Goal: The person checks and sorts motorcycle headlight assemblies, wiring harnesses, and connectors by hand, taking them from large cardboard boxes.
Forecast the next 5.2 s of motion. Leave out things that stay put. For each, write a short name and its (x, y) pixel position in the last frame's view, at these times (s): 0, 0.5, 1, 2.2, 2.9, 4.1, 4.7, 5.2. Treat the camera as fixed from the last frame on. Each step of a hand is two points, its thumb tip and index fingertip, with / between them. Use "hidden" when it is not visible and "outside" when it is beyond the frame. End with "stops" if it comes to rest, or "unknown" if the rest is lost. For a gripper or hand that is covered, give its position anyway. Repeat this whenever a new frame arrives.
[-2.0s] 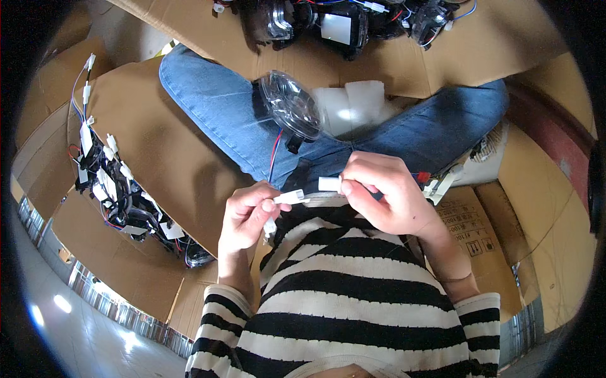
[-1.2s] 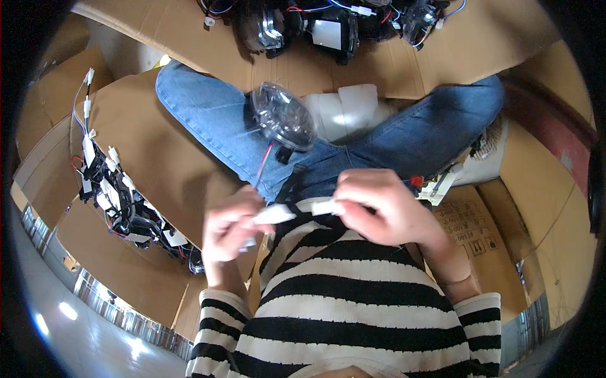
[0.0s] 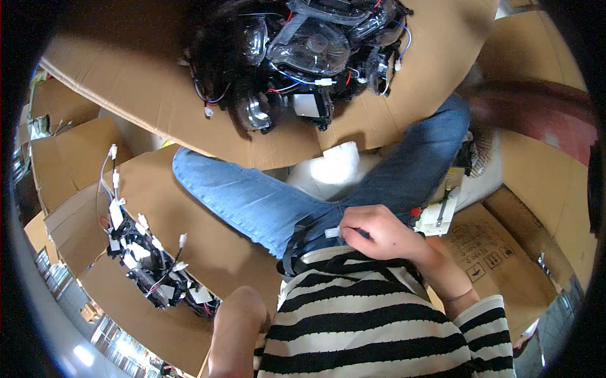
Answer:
black headlight assembly with clear lens and wires: (254, 109) (254, 109) (254, 109) (240, 126) (318, 194) (360, 168) (354, 175) (362, 180)
white test connector with lead: (332, 232) (327, 232) (333, 223) (347, 213) (376, 175) hidden (405, 255) (431, 247)
right hand: (345, 233)/(346, 233) (340, 233)/(342, 232) (345, 226)/(347, 226) (360, 215)/(360, 215) (384, 176)/(372, 186) (381, 255)/(381, 249) (411, 259)/(413, 261) (437, 252)/(437, 257)

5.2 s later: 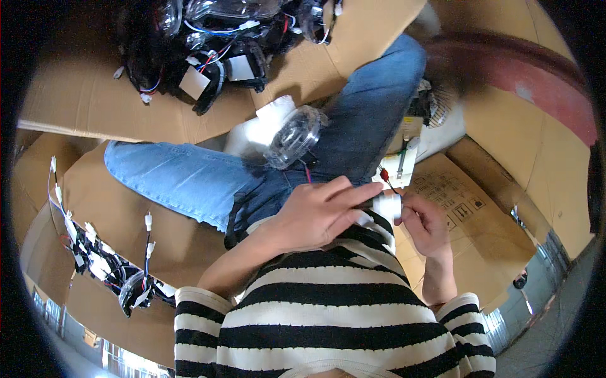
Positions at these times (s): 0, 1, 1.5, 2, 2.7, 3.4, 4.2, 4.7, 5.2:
black headlight assembly with clear lens and wires: (296, 138) (292, 133) (287, 135) (246, 149) hidden hidden hidden hidden hidden
black headlight assembly with clear lens and wires: (201, 87) (201, 87) (201, 87) (201, 87) (201, 87) (215, 77) (185, 183) (192, 188) (192, 183)
white test connector with lead: (390, 206) (415, 226) (408, 230) (435, 208) (343, 204) (342, 178) (310, 242) (217, 255) (215, 251)
left hand: (355, 219)/(373, 185) (349, 220)/(363, 207) (355, 224)/(368, 214) (292, 254)/(307, 228) (128, 178)/(122, 165) (202, 59)/(211, 65) (183, 222)/(200, 206) (211, 250)/(211, 236) (214, 263)/(225, 260)
right hand: (397, 211)/(399, 217) (417, 229)/(423, 234) (420, 233)/(423, 235) (433, 212)/(425, 209) (358, 202)/(355, 198) (355, 178)/(354, 175) (322, 237)/(321, 234) (229, 250)/(223, 245) (227, 245)/(222, 240)

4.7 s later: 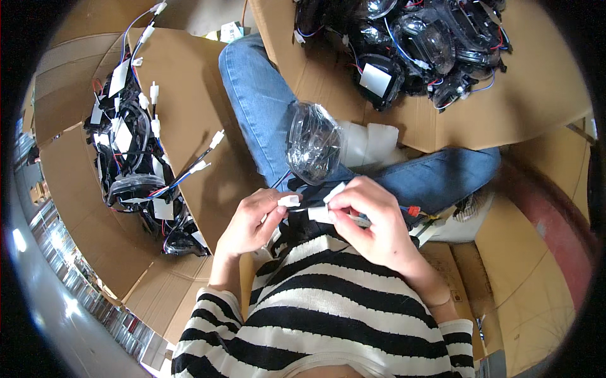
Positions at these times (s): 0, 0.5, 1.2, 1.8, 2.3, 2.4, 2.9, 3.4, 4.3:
black headlight assembly with clear lens and wires: (312, 143) (319, 139) (323, 139) (328, 134) (333, 135) (331, 135) (99, 222) hidden hidden
black headlight assembly with clear lens and wires: (379, 82) (379, 82) (379, 82) (379, 82) (379, 82) (379, 82) (379, 82) (374, 82) (368, 106)
white test connector with lead: (320, 215) (318, 210) (371, 203) (343, 223) (341, 217) (346, 223) (373, 224) (395, 219) (386, 214)
left hand: (281, 205)/(292, 194) (288, 218)/(295, 223) (285, 212)/(292, 211) (278, 200)/(283, 214) (289, 200)/(292, 211) (285, 201)/(289, 211) (40, 282)/(42, 267) (349, 68)/(348, 76) (357, 106)/(364, 105)
right hand: (334, 216)/(338, 209) (334, 211)/(336, 205) (384, 206)/(390, 199) (358, 224)/(364, 216) (355, 222)/(364, 215) (361, 226)/(368, 218) (385, 224)/(391, 222) (405, 223)/(410, 219) (397, 219)/(401, 214)

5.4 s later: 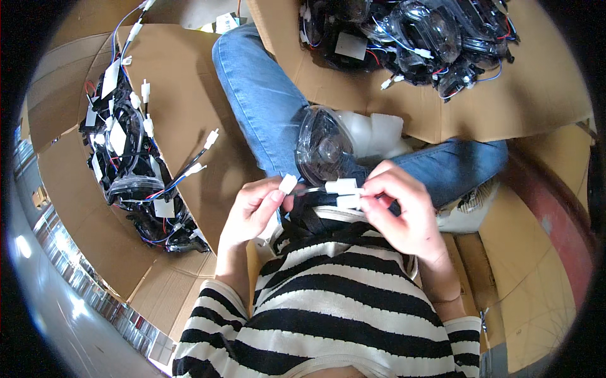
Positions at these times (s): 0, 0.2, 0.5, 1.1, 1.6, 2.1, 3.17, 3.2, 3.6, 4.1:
black headlight assembly with clear lens and wires: (322, 146) (332, 145) (334, 142) (336, 144) (340, 144) (344, 142) hidden hidden hidden hidden
black headlight assembly with clear lens and wires: (350, 49) (350, 49) (350, 49) (350, 49) (350, 49) (350, 49) (350, 49) (350, 49) (342, 53) (332, 68)
white test connector with lead: (347, 201) (349, 202) (324, 213) (376, 221) (371, 219) (369, 210) (400, 214) (402, 212) (404, 192) (410, 190)
left hand: (283, 190)/(297, 186) (287, 215)/(297, 222) (294, 224)/(296, 227) (287, 201)/(293, 198) (287, 196)/(292, 203) (296, 201)/(301, 203) (341, 76)/(341, 70) (355, 73)/(356, 68) (361, 55)/(358, 56) (365, 71)/(361, 71)
right hand: (363, 203)/(366, 199) (363, 201)/(367, 197) (339, 213)/(345, 209) (389, 220)/(396, 214) (384, 220)/(394, 216) (383, 216)/(392, 213) (413, 215)/(418, 215) (414, 215)/(419, 214) (415, 198)/(419, 195) (422, 191)/(423, 195)

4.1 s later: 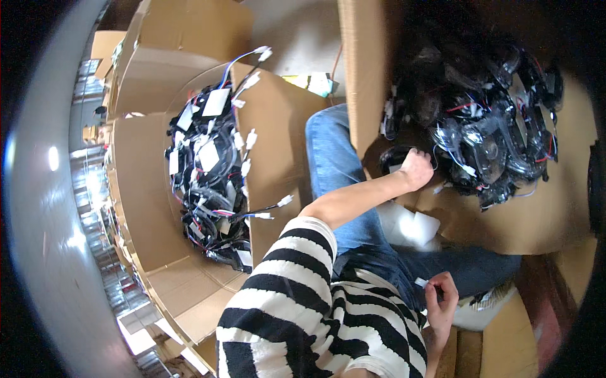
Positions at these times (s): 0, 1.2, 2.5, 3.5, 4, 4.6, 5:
black headlight assembly with clear lens and wires: (398, 163) (348, 231) (357, 240) (372, 236) (377, 231) (381, 226) (385, 227)
white test connector with lead: (421, 282) (375, 314) (362, 289) (348, 275) (362, 295) (366, 288) (362, 282)
left hand: (423, 172)/(420, 170) (317, 244)/(318, 233) (314, 279)/(318, 278) (335, 281)/(335, 283) (325, 268)/(333, 263) stops
right hand: (430, 285)/(430, 288) (386, 317)/(388, 315) (370, 293)/(374, 290) (361, 281)/(363, 277) (370, 299)/(375, 298) (372, 292)/(374, 293) (368, 286)/(369, 290)

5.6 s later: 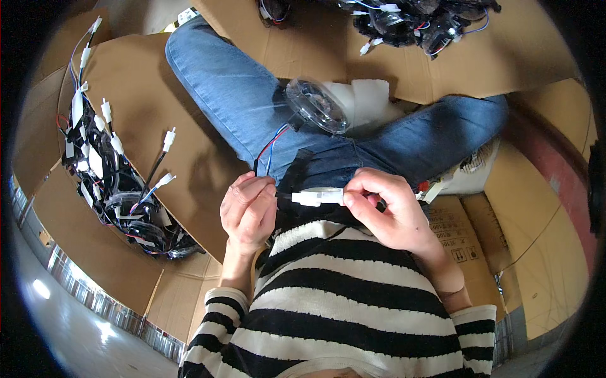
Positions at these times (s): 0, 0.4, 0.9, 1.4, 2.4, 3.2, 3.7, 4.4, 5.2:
black headlight assembly with clear lens and wires: (317, 106) (320, 105) (207, 141) hidden hidden hidden hidden hidden hidden
black headlight assembly with clear lens and wires: (275, 11) (275, 11) (275, 11) (275, 11) (298, 7) (295, 121) (298, 124) (304, 124) (303, 119)
white test connector with lead: (331, 196) (332, 195) (397, 175) (384, 173) (388, 151) (373, 229) (312, 216) (357, 209) (363, 194)
left hand: (270, 189)/(271, 188) (274, 185)/(277, 186) (91, 326)/(83, 310) (101, 140)/(92, 130) outside (270, 187)/(278, 198) (278, 224)/(281, 231) (279, 204)/(287, 186) (290, 199)/(296, 184)
right hand: (345, 199)/(349, 201) (346, 202)/(354, 203) (405, 178)/(403, 184) (397, 177)/(397, 180) (401, 154)/(399, 159) (388, 224)/(393, 224) (332, 212)/(335, 208) (373, 207)/(379, 206) (379, 199)/(387, 198)

